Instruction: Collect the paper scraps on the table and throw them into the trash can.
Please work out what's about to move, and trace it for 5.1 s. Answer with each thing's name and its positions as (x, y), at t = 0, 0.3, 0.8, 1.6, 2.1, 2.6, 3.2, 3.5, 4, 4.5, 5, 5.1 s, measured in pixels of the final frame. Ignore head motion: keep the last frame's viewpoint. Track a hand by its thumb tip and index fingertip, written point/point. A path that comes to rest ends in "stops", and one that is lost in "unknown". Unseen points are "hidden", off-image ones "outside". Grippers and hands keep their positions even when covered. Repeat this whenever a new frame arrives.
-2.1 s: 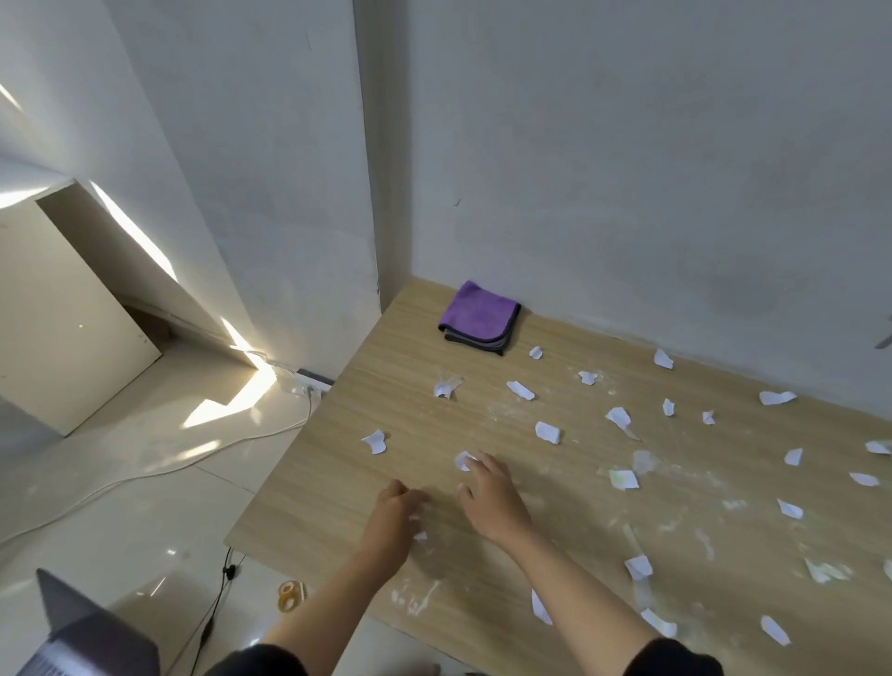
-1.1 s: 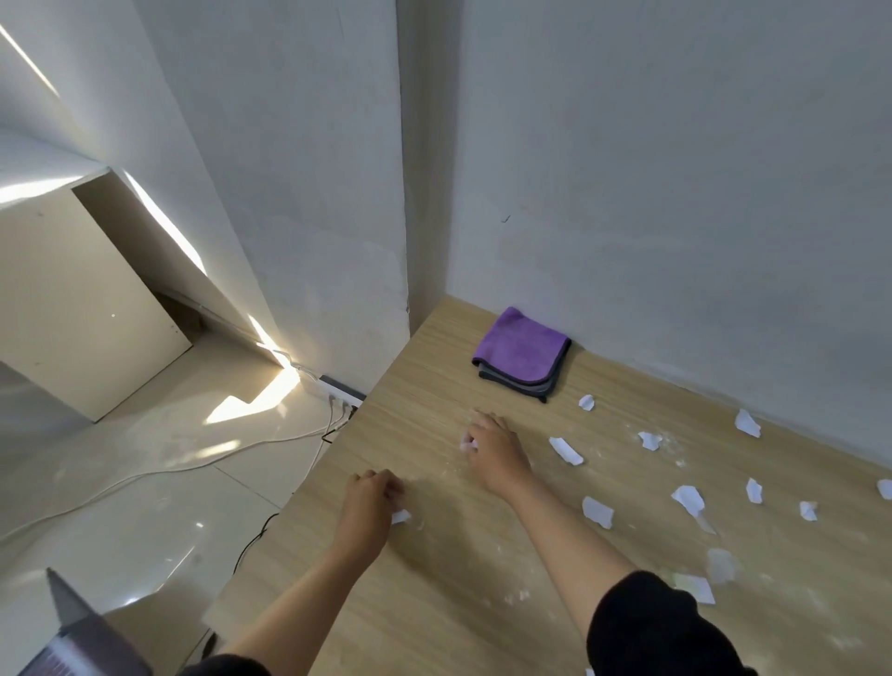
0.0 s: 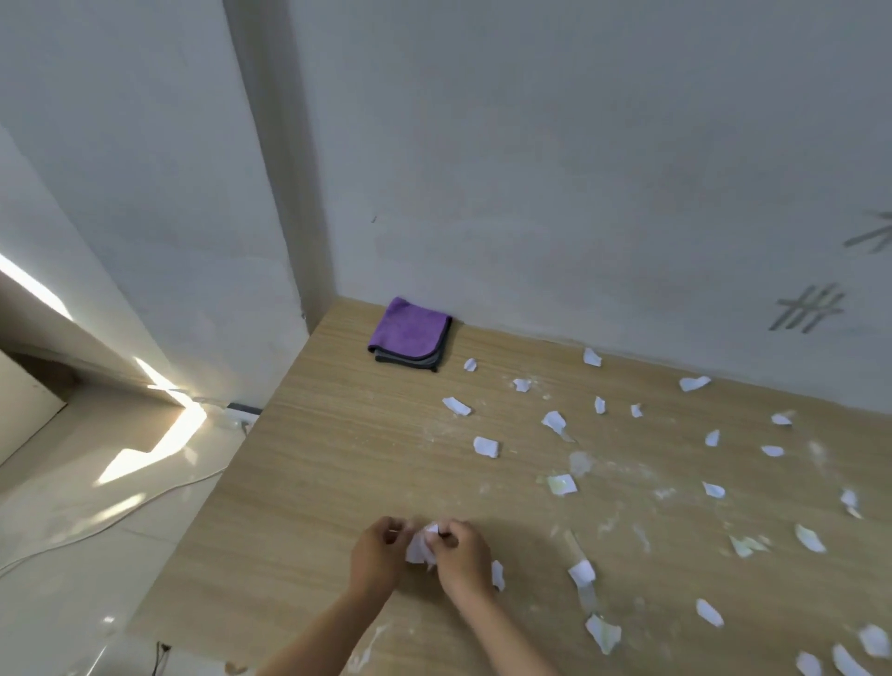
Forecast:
white paper scrap: hidden (498, 633) (498, 633) (484, 571) hidden hidden hidden hidden hidden hidden hidden hidden
white paper scrap: (604, 634) (604, 634) (606, 634) (609, 585) (515, 560) hidden hidden hidden hidden hidden hidden hidden
white paper scrap: (457, 406) (457, 406) (457, 406) (457, 406) (457, 406) (457, 406) (457, 406) (457, 406) (452, 401) (461, 439) (423, 513) hidden
white paper scrap: (555, 421) (555, 421) (555, 421) (555, 421) (555, 421) (555, 421) (555, 421) (555, 421) (552, 419) (527, 458) (455, 533) hidden
bunch of white paper scraps: (421, 546) (427, 556) (426, 565) (426, 565) (426, 565) (433, 559) (439, 560) (439, 560) (439, 560) (439, 560) (439, 560) (432, 554)
left hand: (413, 527)/(413, 535) (414, 544)/(417, 534) (501, 610)/(513, 590) (499, 588)/(493, 585) (430, 525)/(422, 538) (420, 529)/(422, 536) (466, 475)/(473, 455) (497, 449)/(501, 418) (486, 426)/(483, 426) (465, 426)/(462, 429) (419, 514)/(420, 493) (416, 529)/(414, 511)
right hand: (429, 533)/(428, 536) (442, 551)/(436, 520) (563, 649)/(562, 631) (612, 589)/(619, 576) (522, 555)/(522, 555) (447, 556)/(448, 550) (571, 488)/(563, 468) (567, 485)/(550, 466) (560, 425)/(552, 425) (529, 455)/(525, 441) (452, 536)/(447, 533) (445, 548)/(446, 534)

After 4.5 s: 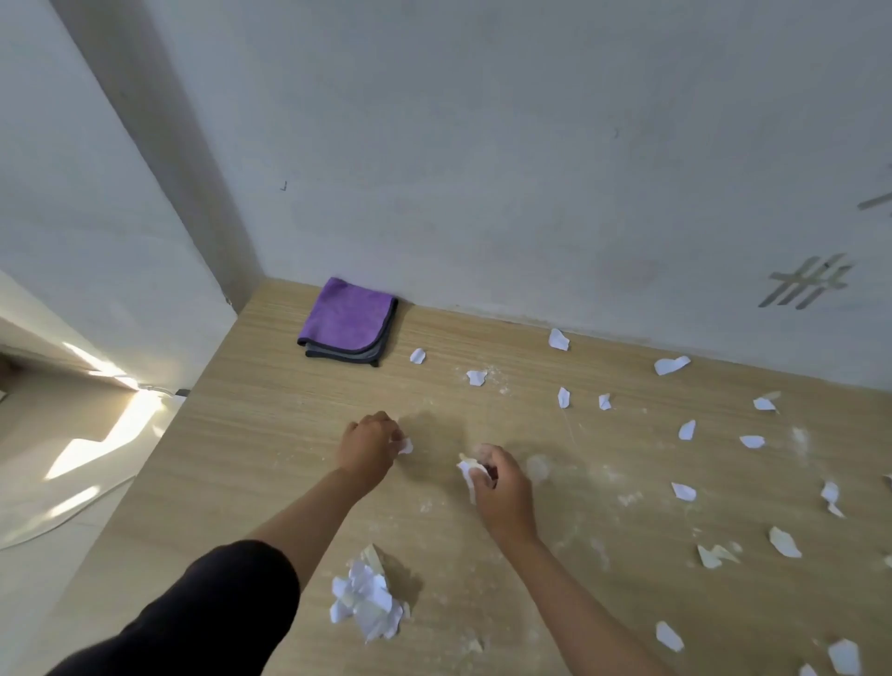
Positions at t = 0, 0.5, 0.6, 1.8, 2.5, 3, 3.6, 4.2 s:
white paper scrap: (403, 446) (348, 547) hidden hidden hidden hidden hidden hidden
white paper scrap: (472, 473) (378, 577) hidden hidden hidden hidden hidden hidden
white paper scrap: (417, 357) (417, 357) (417, 357) (417, 356) (452, 359) hidden hidden hidden
white paper scrap: (477, 376) (477, 376) (477, 376) (477, 376) (477, 376) (475, 400) (365, 490) hidden
white paper scrap: (564, 397) (564, 397) (564, 397) (563, 399) (588, 404) (569, 424) (398, 534) hidden
bunch of white paper scraps: (367, 597) (367, 597) (359, 592) (360, 574) stops
left hand: (403, 435)/(402, 436) (338, 552)/(342, 526) (335, 570)/(337, 544) (427, 379)/(426, 353) (473, 361)/(470, 363) (478, 400)/(480, 397) (363, 492)/(364, 485) (353, 521)/(363, 517)
right hand: (474, 470)/(471, 451) (377, 577)/(368, 578) (369, 591)/(371, 574) (563, 401)/(563, 386) (595, 402)/(590, 405) (577, 434)/(566, 428) (400, 531)/(395, 533) (416, 559)/(414, 543)

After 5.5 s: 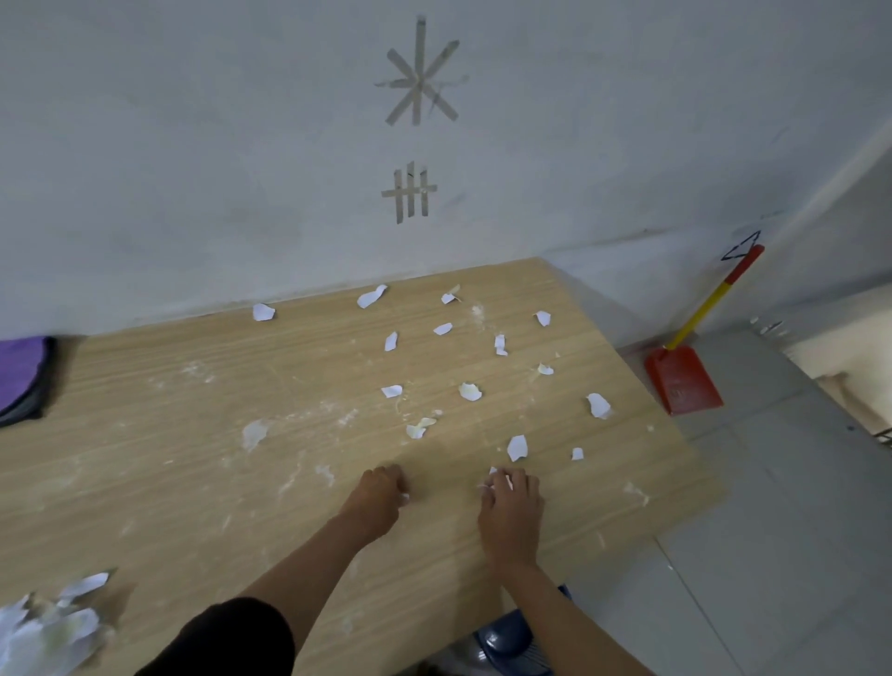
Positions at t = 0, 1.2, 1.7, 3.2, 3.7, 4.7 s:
white paper scrap: (404, 498) (418, 470) (159, 521) hidden hidden hidden
stained paper scrap: (418, 428) (410, 451) (151, 505) hidden hidden hidden
long twisted paper scrap: (486, 485) (477, 517) (210, 558) hidden hidden hidden
white paper scrap: (502, 477) (478, 489) (243, 511) hidden hidden hidden
white paper scrap: (471, 392) (471, 392) (471, 392) (471, 392) (471, 392) (496, 421)
left hand: (399, 495)/(402, 490) (415, 457)/(413, 456) (166, 509)/(152, 505) (87, 517)/(103, 508) (366, 442)/(369, 428) (499, 404)/(501, 405)
right hand: (481, 502)/(481, 494) (478, 490)/(474, 502) (231, 529)/(225, 531) (240, 500)/(241, 485) (475, 453)/(474, 432) (601, 402)/(609, 398)

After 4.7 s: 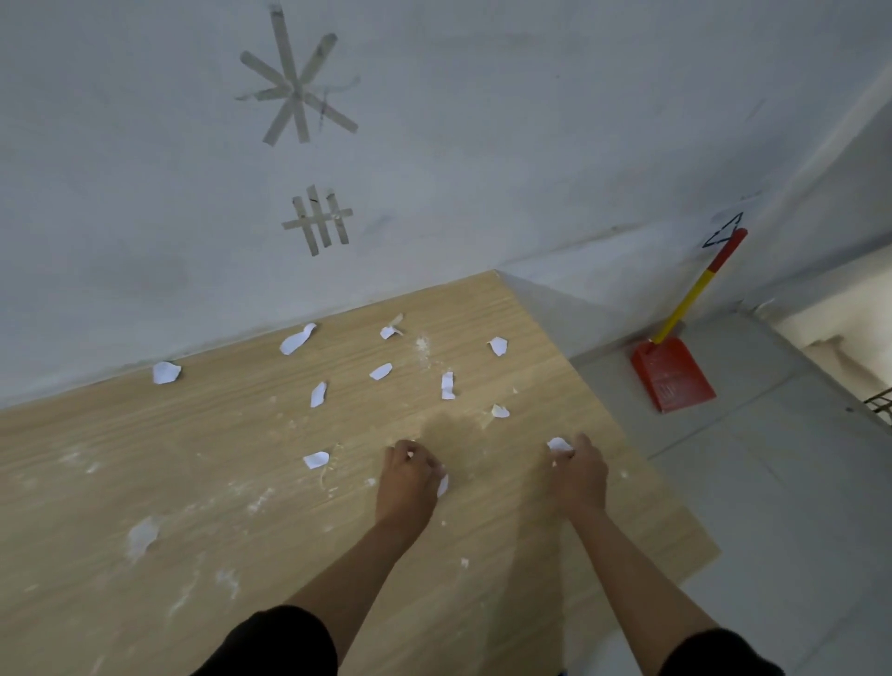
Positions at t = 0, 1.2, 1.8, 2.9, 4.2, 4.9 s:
white paper scrap: (560, 446) (174, 576) outside hidden hidden hidden
white paper scrap: (442, 484) (128, 569) outside hidden hidden hidden
white paper scrap: (316, 459) (316, 459) (316, 459) (316, 459) (334, 407) (247, 454)
white paper scrap: (500, 411) (500, 411) (500, 411) (500, 411) hidden (301, 451)
white paper scrap: (447, 385) (447, 385) (447, 385) (447, 385) (448, 374) (309, 426)
left hand: (439, 469)/(443, 468) (85, 580)/(82, 574) outside (184, 507)/(196, 490) (328, 400)/(330, 398) (243, 443)/(236, 443)
right hand: (562, 452)/(573, 443) (177, 571)/(165, 576) outside (310, 481)/(311, 462) (443, 392)/(441, 395) (312, 432)/(308, 419)

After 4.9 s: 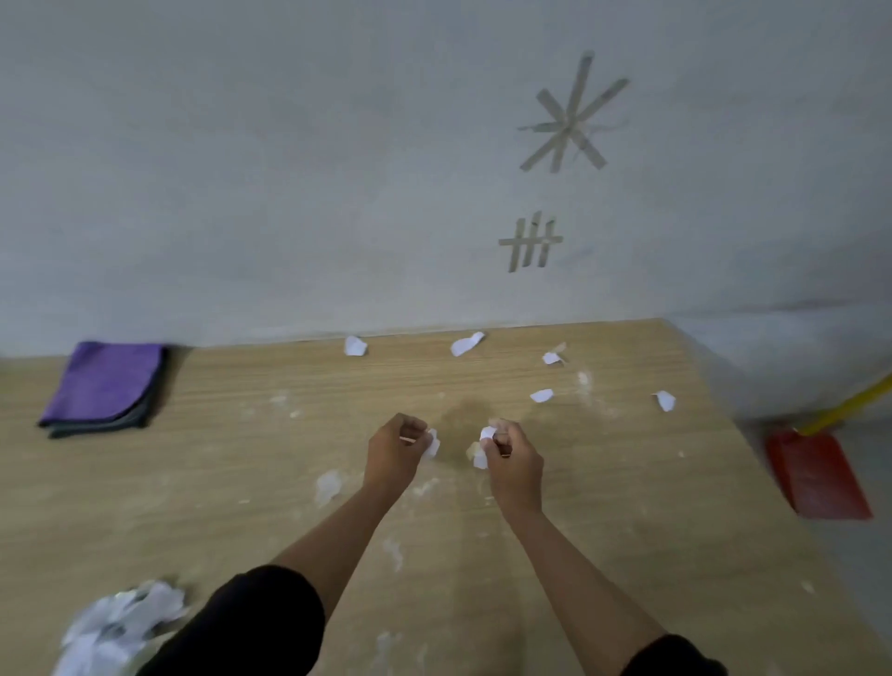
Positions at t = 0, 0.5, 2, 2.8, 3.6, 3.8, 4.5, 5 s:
white paper scrap: (432, 445) (177, 538) hidden hidden hidden hidden hidden hidden
white paper scrap: (478, 456) (211, 566) hidden hidden hidden hidden hidden hidden
white paper scrap: (488, 435) (226, 534) hidden hidden hidden hidden hidden hidden
white paper scrap: (541, 396) (541, 396) (541, 396) (541, 394) (486, 350) (472, 354) hidden hidden
white paper scrap: (666, 401) (666, 401) (666, 401) (651, 397) (583, 371) hidden hidden hidden
white paper scrap: (467, 343) (467, 343) (467, 343) (467, 343) (469, 339) (471, 342) (437, 377) (219, 480)
white paper scrap: (552, 357) (552, 357) (552, 357) (552, 357) (552, 357) (548, 357) (478, 395) (235, 528)
left hand: (431, 433)/(424, 432) (169, 528)/(171, 527) (413, 454)/(414, 423) (543, 392)/(537, 372) (488, 346)/(482, 350) (472, 350)/(466, 356) (428, 386)/(428, 387) (194, 501)/(195, 507)
right hand: (490, 441)/(487, 427) (232, 539)/(232, 532) (496, 457)/(496, 425) (642, 407)/(646, 398) (588, 363)/(581, 368) (549, 370)/(545, 376) (472, 390)/(476, 376) (234, 517)/(248, 526)

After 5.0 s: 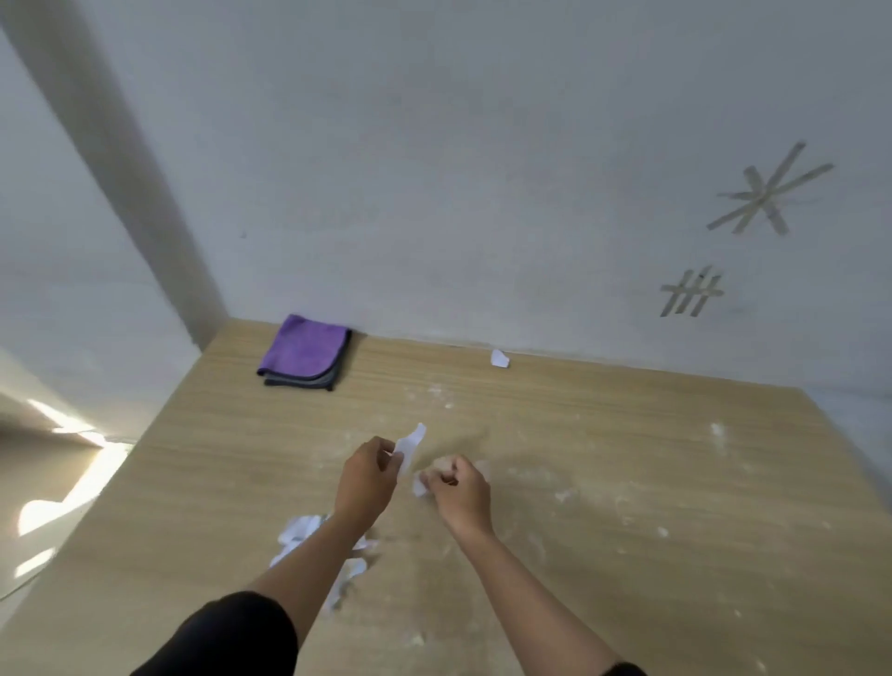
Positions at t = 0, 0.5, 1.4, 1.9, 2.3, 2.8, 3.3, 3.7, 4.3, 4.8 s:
white paper scrap: (422, 484) (350, 505) hidden hidden hidden hidden hidden hidden hidden hidden
white paper scrap: (499, 358) (499, 358) (497, 358) (488, 370) (440, 417) (345, 516) hidden hidden hidden hidden
bunch of white paper scraps: (318, 555) (318, 555) (318, 555) (318, 555) (318, 555) (318, 555) (329, 558) (324, 552) (338, 534) (398, 509)
left hand: (397, 452)/(395, 458) (300, 507)/(308, 500) (453, 425)/(425, 371) (444, 428)/(422, 377) (384, 443)/(387, 428) (292, 527)/(292, 495) (343, 604)/(292, 509) (312, 587)/(313, 512) (301, 553)/(303, 536) (274, 520)/(273, 519)
right hand: (425, 474)/(442, 482) (348, 508)/(339, 534) (478, 367)/(478, 354) (491, 371)/(487, 358) (441, 413)/(443, 407) (340, 533)/(332, 528) (302, 552)/(310, 496) (295, 570)/(315, 524) (333, 527)/(339, 539) (388, 501)/(391, 496)

